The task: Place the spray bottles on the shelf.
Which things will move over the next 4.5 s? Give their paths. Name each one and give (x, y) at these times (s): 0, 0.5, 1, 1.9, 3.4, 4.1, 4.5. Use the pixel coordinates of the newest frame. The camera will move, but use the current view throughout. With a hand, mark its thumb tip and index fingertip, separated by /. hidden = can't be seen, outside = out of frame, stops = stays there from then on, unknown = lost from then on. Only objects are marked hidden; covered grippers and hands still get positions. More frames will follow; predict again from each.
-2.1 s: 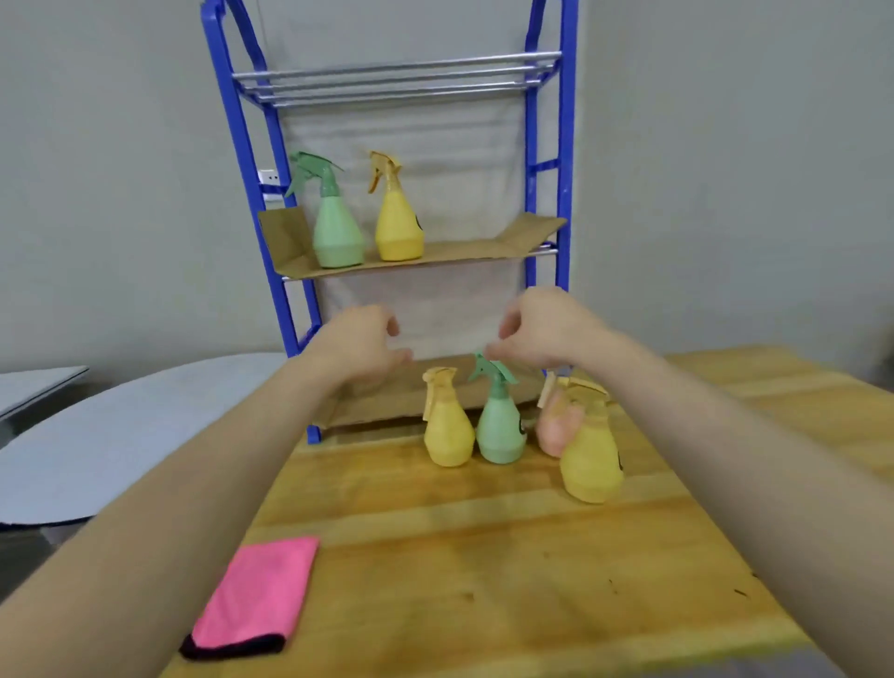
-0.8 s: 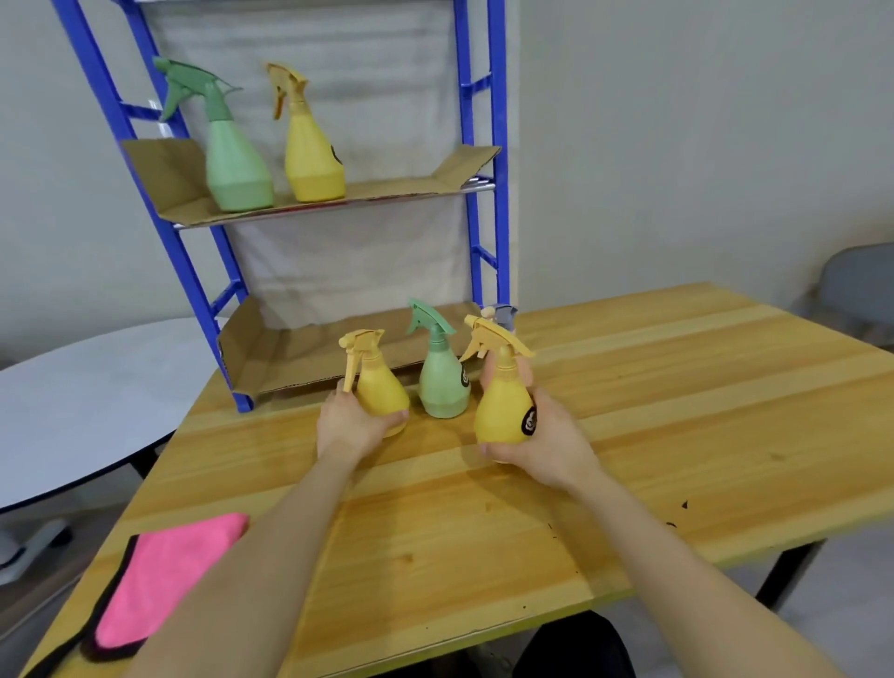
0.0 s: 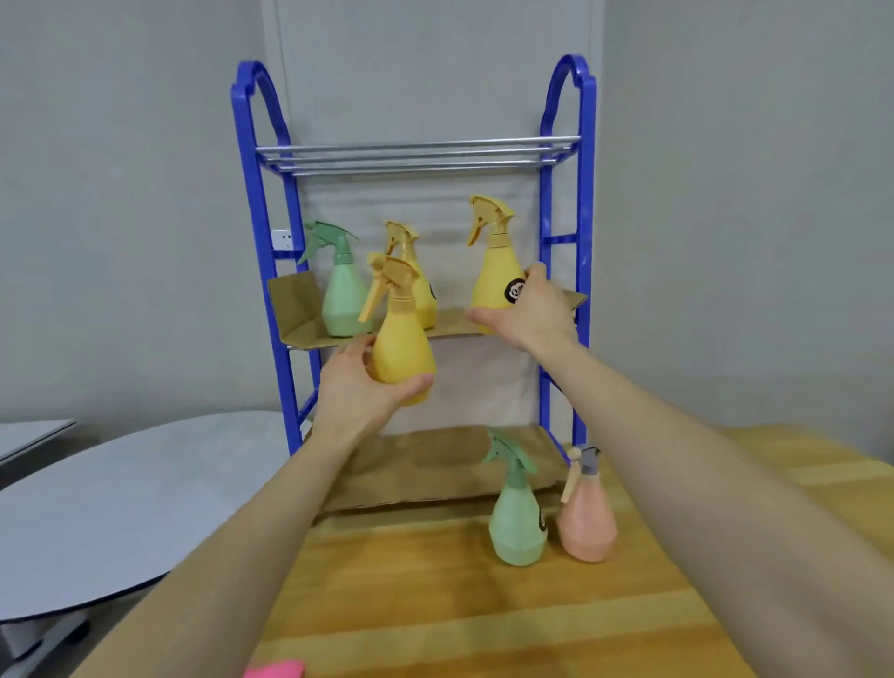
yellow spray bottle: (401, 344) (402, 322) (381, 375) (382, 550) (368, 447) stops
green spray bottle: (517, 516) (517, 516) (517, 516) (508, 511) (417, 435) stops
left hand: (432, 374)/(379, 338) (427, 350)/(380, 315) (411, 403)/(359, 368) (407, 588)/(361, 534) (393, 466)/(346, 439) (439, 551)/(406, 510) (474, 559)/(457, 534)
right hand: (464, 312)/(522, 282) (454, 302)/(520, 282) (502, 330)/(516, 331) (485, 537)/(539, 516) (393, 453)/(434, 447) (509, 565)/(527, 566) (563, 534)/(617, 508)

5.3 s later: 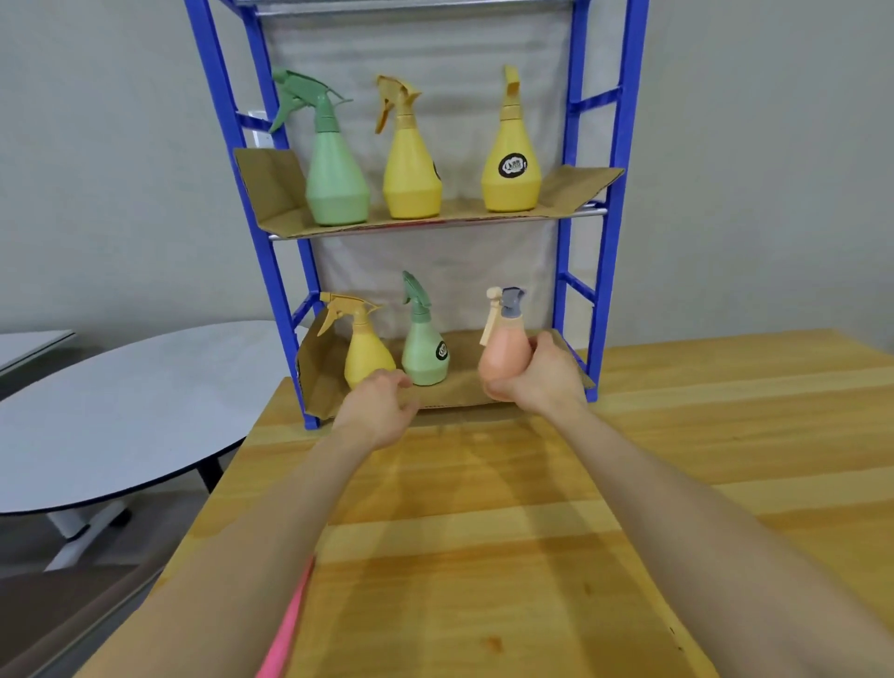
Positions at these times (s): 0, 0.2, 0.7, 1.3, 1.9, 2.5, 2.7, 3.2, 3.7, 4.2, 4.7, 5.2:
left hand: (418, 398)/(412, 381) (388, 411)/(412, 396) (393, 412)/(414, 397) (364, 311)/(369, 318) (356, 180)/(318, 165) (366, 189)/(326, 167) (371, 191)/(317, 166) (373, 194)/(307, 164) (370, 197)/(303, 166) (370, 200)/(299, 166) (367, 203)/(298, 165) (365, 211)/(296, 172)
right hand: (488, 385)/(527, 352) (484, 368)/(522, 336) (492, 375)/(522, 352) (463, 313)/(479, 308) (371, 203)/(435, 157) (393, 192)/(454, 137) (387, 192)/(457, 139) (394, 190)/(449, 170) (389, 182)/(446, 180) (386, 179)/(447, 176) (388, 183)/(444, 177) (421, 182)/(455, 187)

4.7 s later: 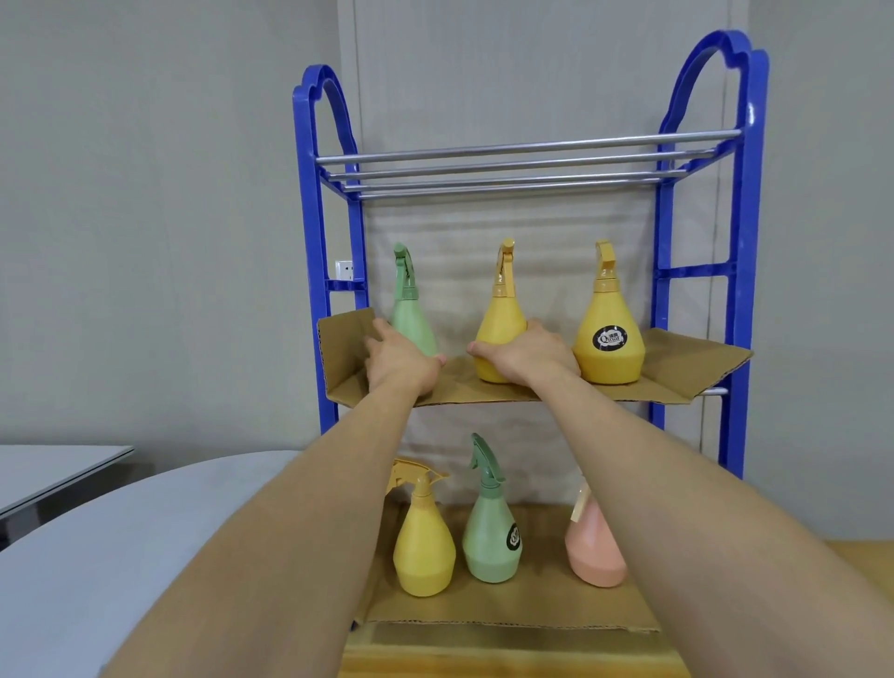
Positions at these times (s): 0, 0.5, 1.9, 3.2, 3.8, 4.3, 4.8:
left hand: (440, 359)/(375, 321) (439, 371)/(373, 330) (533, 348)/(479, 318) (531, 348)/(476, 318) (530, 347)/(475, 317) (535, 347)/(477, 313) (530, 363)/(463, 318)
right hand: (466, 343)/(523, 335) (503, 347)/(539, 350) (567, 340)/(650, 298) (572, 347)/(627, 324) (572, 348)/(631, 324) (573, 347)/(634, 320) (576, 340)/(662, 302)

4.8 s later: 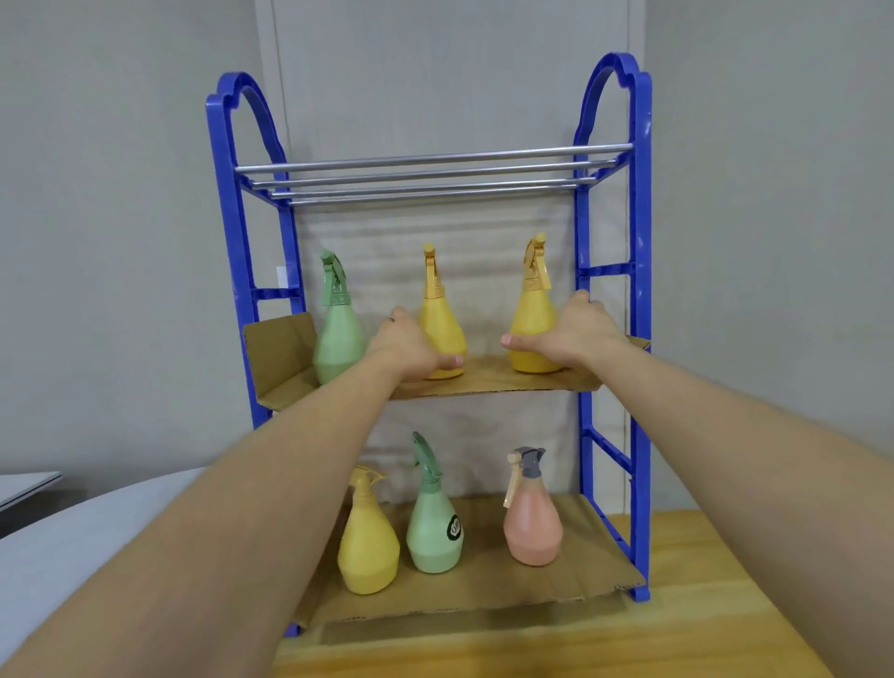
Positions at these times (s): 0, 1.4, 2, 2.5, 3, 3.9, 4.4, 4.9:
yellow spray bottle: (367, 541) (369, 527) (360, 526) (360, 522) (361, 522) (361, 520) (360, 521) (357, 532)
green spray bottle: (433, 523) (431, 512) (452, 519) (447, 520) (445, 524) (452, 522) stops
left hand: (463, 362)/(400, 321) (399, 561)/(343, 505) (390, 549)/(339, 511) (393, 551)/(340, 513) (392, 550)/(340, 513) (391, 551)/(338, 514) (390, 550)/(336, 514) (380, 595)/(319, 559)
right hand: (502, 338)/(580, 300) (391, 533)/(458, 496) (429, 543)/(475, 499) (415, 544)/(475, 509) (420, 549)/(466, 524) (431, 548)/(472, 520) (432, 545)/(474, 517) (420, 549)/(475, 521)

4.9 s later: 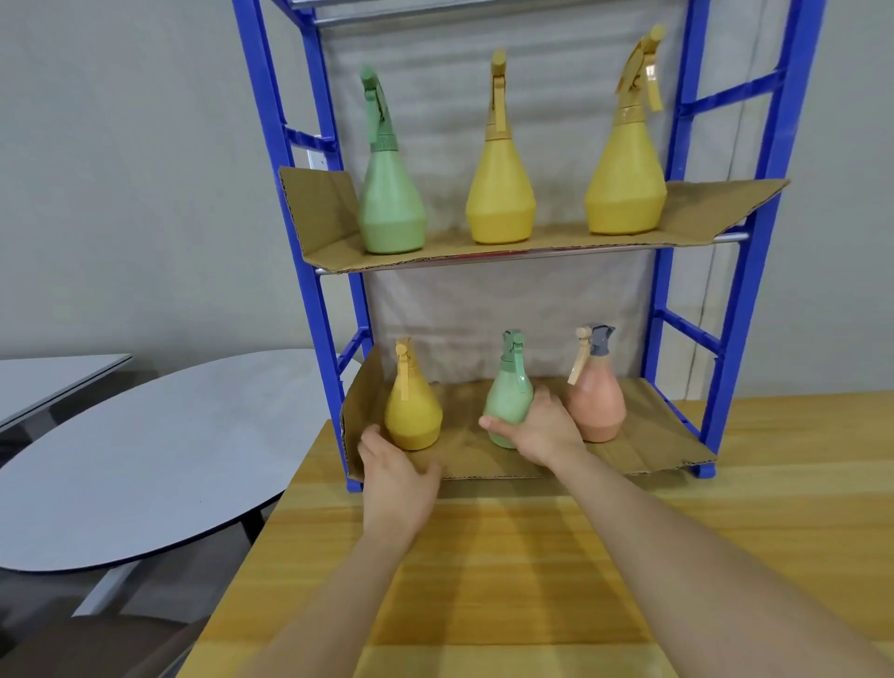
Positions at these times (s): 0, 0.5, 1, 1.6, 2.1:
left hand: (437, 461)/(376, 427) (527, 444)/(477, 404) (544, 418)/(486, 385) stops
right hand: (475, 422)/(529, 400) (565, 425)/(590, 427) (552, 400)/(619, 376) (577, 415)/(616, 383) (575, 417)/(612, 380)

